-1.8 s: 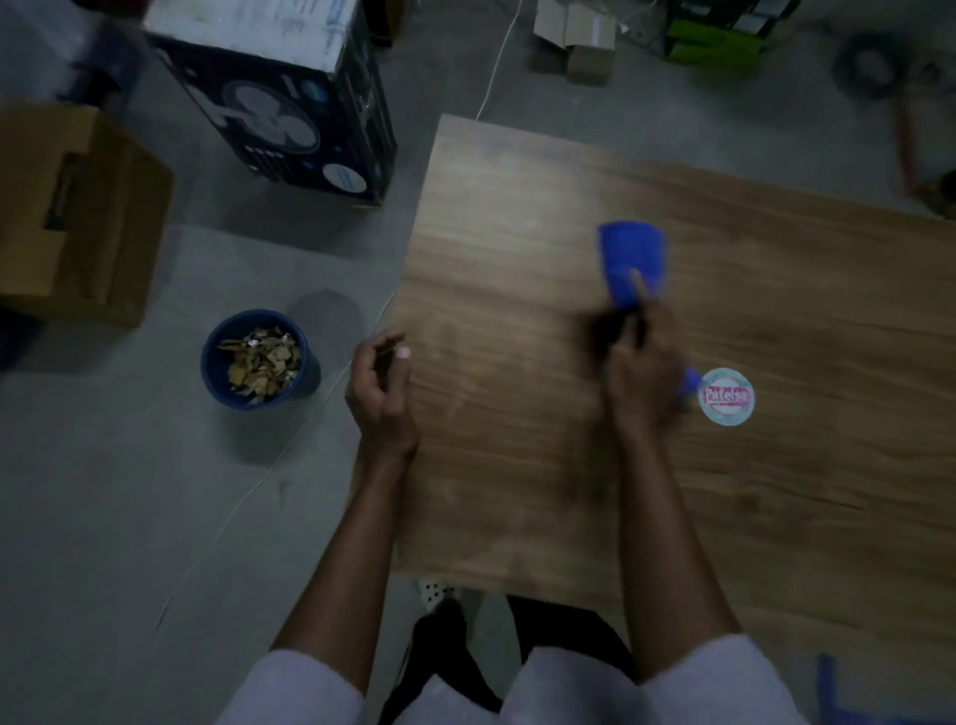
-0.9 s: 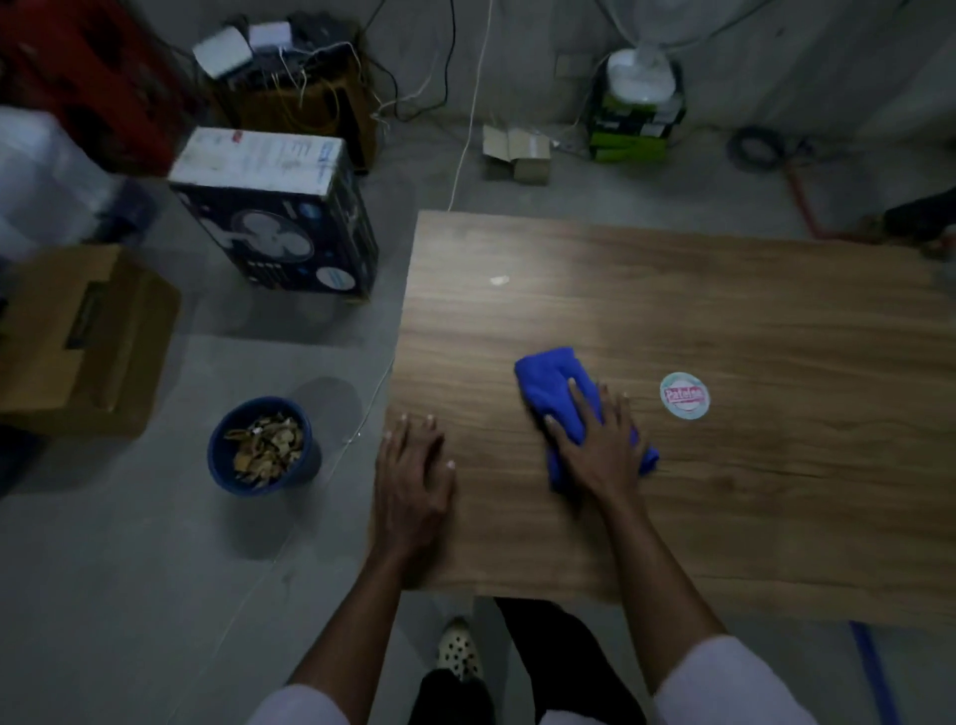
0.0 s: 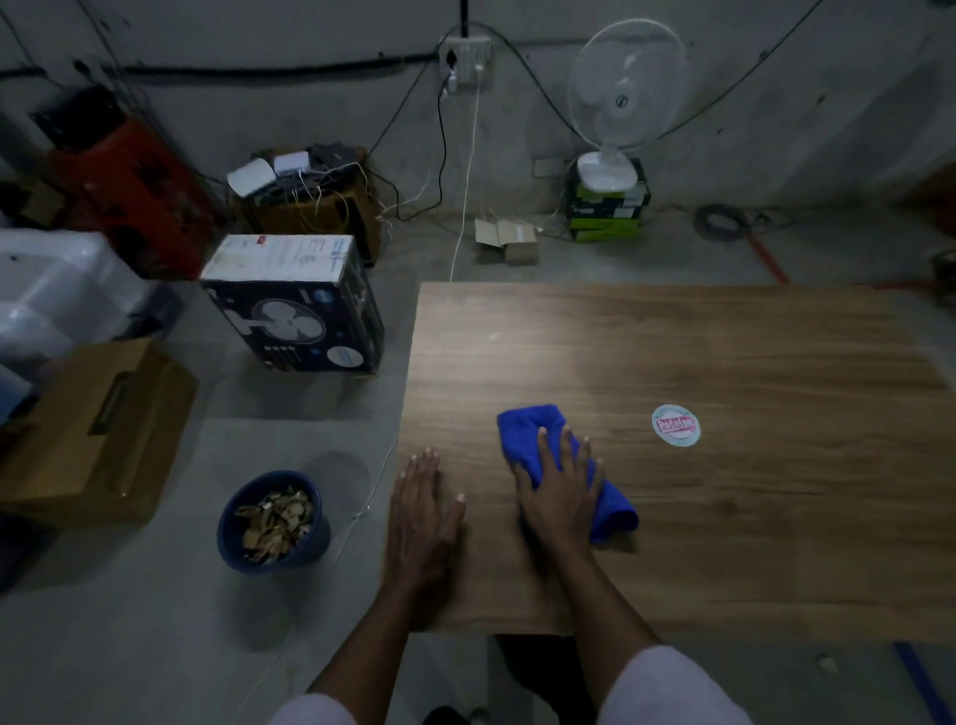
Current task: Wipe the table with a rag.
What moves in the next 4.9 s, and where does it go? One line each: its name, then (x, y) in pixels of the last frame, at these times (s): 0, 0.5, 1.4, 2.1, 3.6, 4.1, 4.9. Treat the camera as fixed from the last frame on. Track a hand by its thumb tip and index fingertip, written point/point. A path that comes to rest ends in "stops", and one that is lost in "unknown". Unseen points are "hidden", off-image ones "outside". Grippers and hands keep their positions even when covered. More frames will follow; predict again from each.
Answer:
blue cleaning rag: (559, 466) (571, 461) (494, 503) (467, 577) (467, 304) (453, 379) (449, 561)
left hand: (460, 495)/(434, 456) (451, 509)/(443, 494) (404, 551)/(390, 512) (416, 572)/(401, 529) (455, 355)/(438, 336) (432, 413)/(412, 387) (396, 550)/(382, 514)
right hand: (516, 470)/(536, 441) (563, 464)/(573, 435) (470, 521)/(474, 470) (448, 616)/(428, 552) (430, 316)/(419, 301) (431, 384)/(409, 363) (414, 592)/(379, 563)

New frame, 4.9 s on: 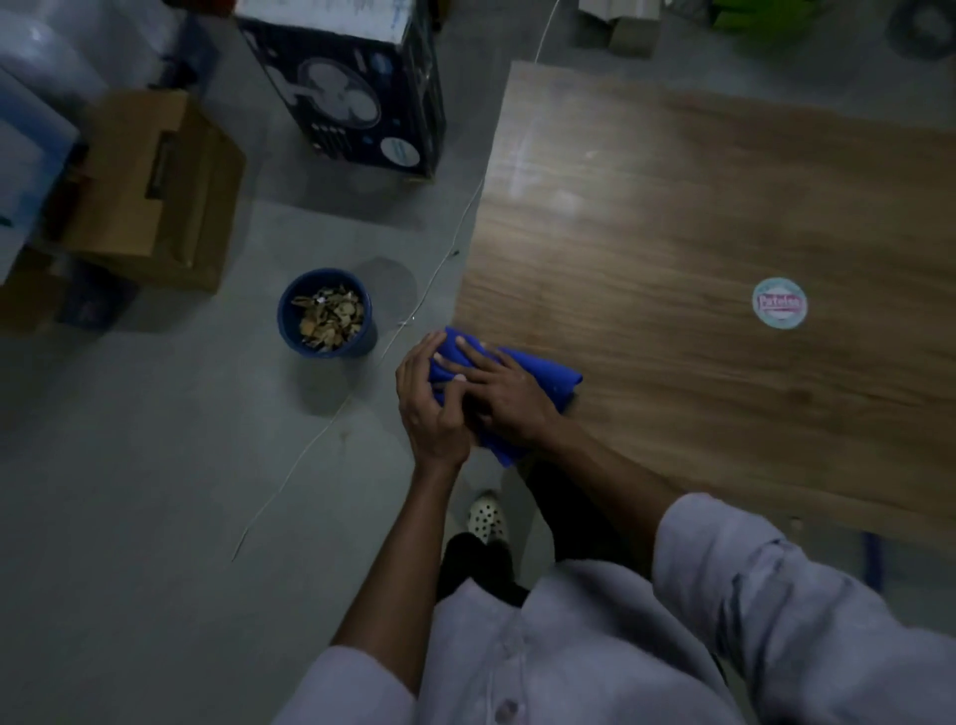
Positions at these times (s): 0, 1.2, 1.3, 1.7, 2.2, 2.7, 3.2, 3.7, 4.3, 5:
blue cleaning rag: (502, 389) (540, 435) (558, 430) (543, 388) (523, 409) (501, 327) (516, 218) (547, 178) (549, 152) (547, 119)
left hand: (460, 372)/(447, 336) (533, 434)/(515, 401) (541, 423)/(527, 387) (464, 386)/(472, 365) (461, 399)/(437, 372) (491, 297)/(441, 272) (529, 225)/(494, 199) (535, 186)/(506, 165) (545, 180)/(508, 167) (546, 211)/(519, 169)
right hand: (467, 408)/(436, 377) (561, 414)/(574, 399) (605, 410)/(617, 384) (500, 392)/(559, 350) (488, 429)/(483, 378) (473, 349)/(462, 304) (488, 240)/(480, 205) (515, 191)/(515, 151) (517, 158)/(518, 119) (526, 114)/(522, 81)

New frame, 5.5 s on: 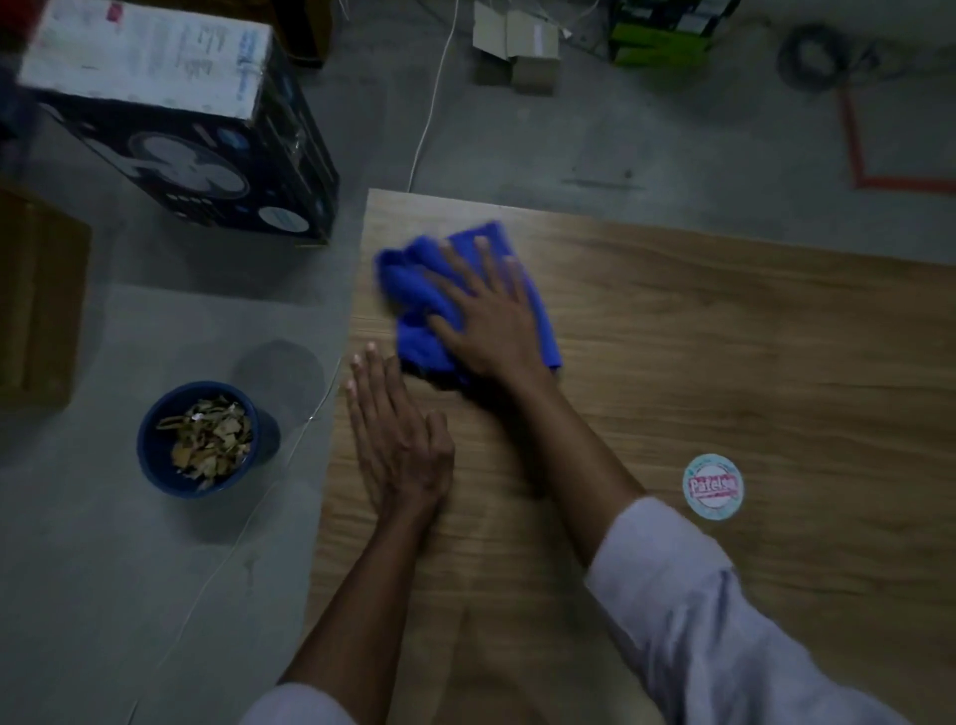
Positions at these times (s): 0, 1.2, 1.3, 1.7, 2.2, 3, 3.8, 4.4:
blue cleaning rag: (466, 303) (703, 289) (838, 314) (770, 306) (765, 379) (606, 538) (890, 656) outside
left hand: (427, 415)/(384, 359) (658, 353)/(634, 303) (720, 348)/(690, 298) (777, 332)/(727, 294) (766, 353)/(719, 321) (592, 591)/(541, 534) (673, 678)/(630, 614) (852, 696)/(800, 629)
right hand: (434, 318)/(428, 267) (673, 289)/(681, 250) (819, 292)/(848, 266) (746, 317)/(740, 277) (750, 371)/(757, 328) (575, 569)/(568, 511) (875, 635)/(909, 596) outside

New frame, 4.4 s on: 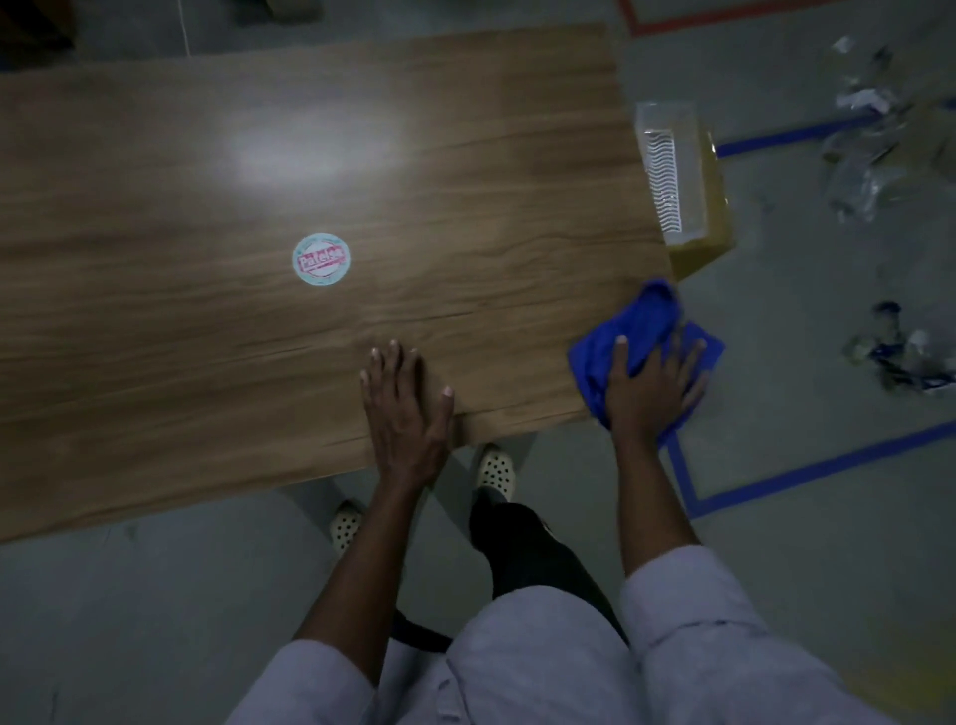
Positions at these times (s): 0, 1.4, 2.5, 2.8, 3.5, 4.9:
blue cleaning rag: (642, 356) (113, 371) outside outside outside outside
left hand: (443, 388)/(411, 355) (91, 386)/(135, 380) outside outside outside outside
right hand: (619, 341)/(653, 337) (69, 342)/(98, 344) outside (44, 396)/(26, 333) outside outside

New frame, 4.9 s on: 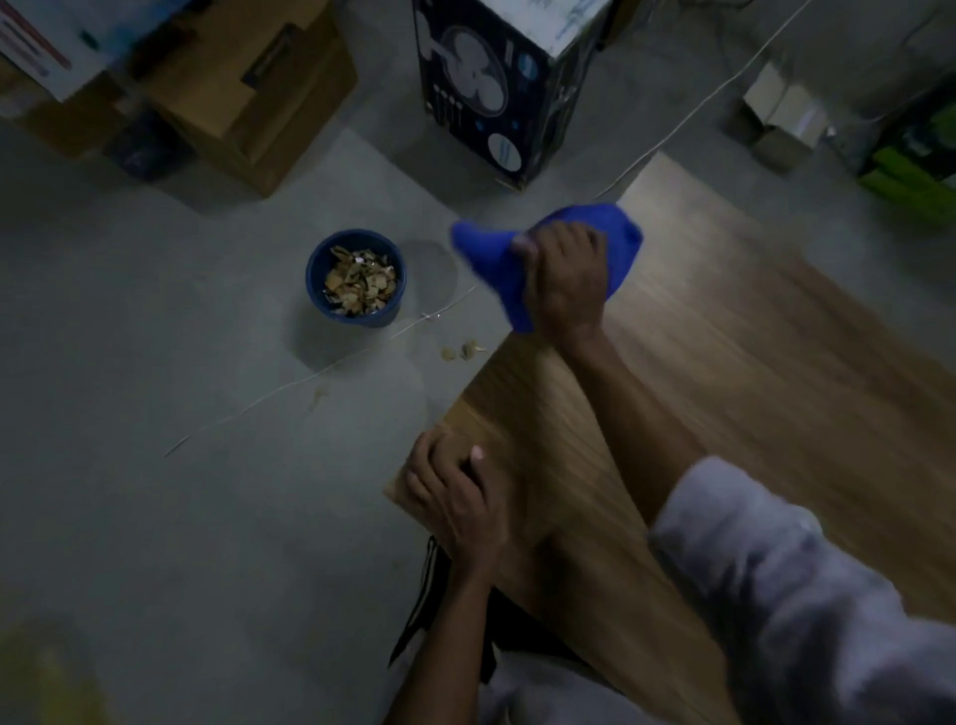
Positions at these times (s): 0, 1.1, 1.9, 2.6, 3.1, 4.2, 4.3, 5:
blue cleaning rag: (550, 262) (639, 202) (684, 181) (892, 267) outside outside outside outside
left hand: (470, 446)/(447, 437) (586, 269)/(575, 238) (648, 253)/(652, 196) (788, 313)/(779, 278) (881, 399)/(869, 353) outside outside outside
right hand: (531, 239)/(534, 245) (603, 197)/(601, 203) (663, 184)/(676, 161) (860, 253)/(863, 255) outside outside outside outside

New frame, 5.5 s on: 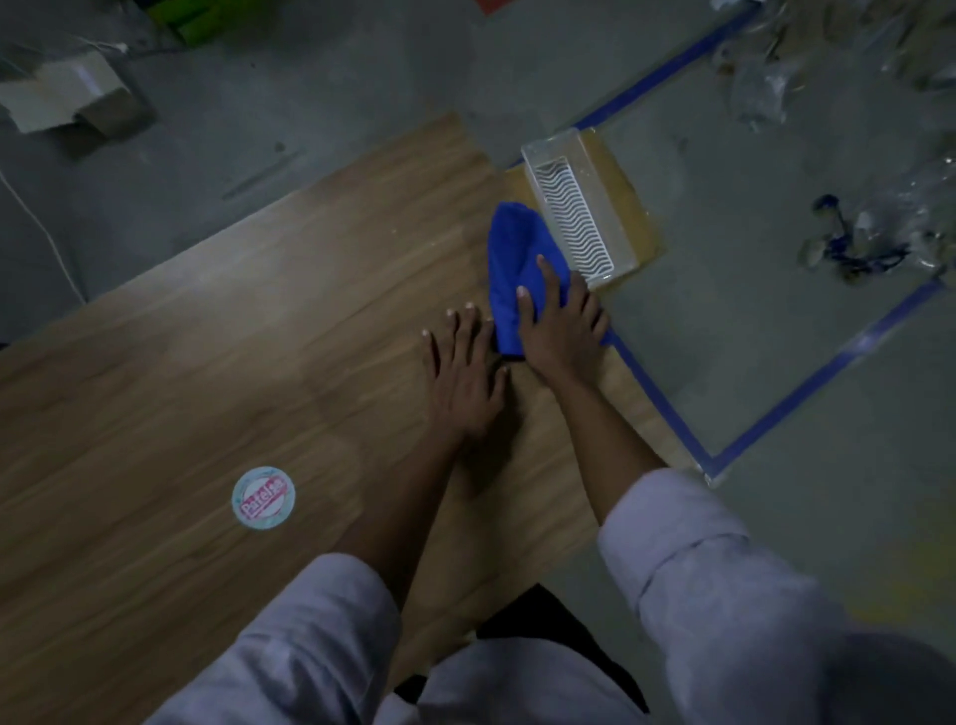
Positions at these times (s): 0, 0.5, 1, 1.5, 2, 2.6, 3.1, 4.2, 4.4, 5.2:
blue cleaning rag: (532, 280) (663, 419) (672, 478) (600, 512) (533, 573) outside outside outside outside outside
left hand: (504, 369)/(486, 323) (545, 460)/(525, 405) (546, 522)/(542, 466) (487, 611)/(481, 558) outside/(339, 684) outside outside outside outside outside
right hand: (525, 294)/(548, 264) (680, 428)/(686, 411) (639, 460)/(675, 436) (560, 516)/(576, 486) (495, 587)/(504, 548) outside outside outside outside outside

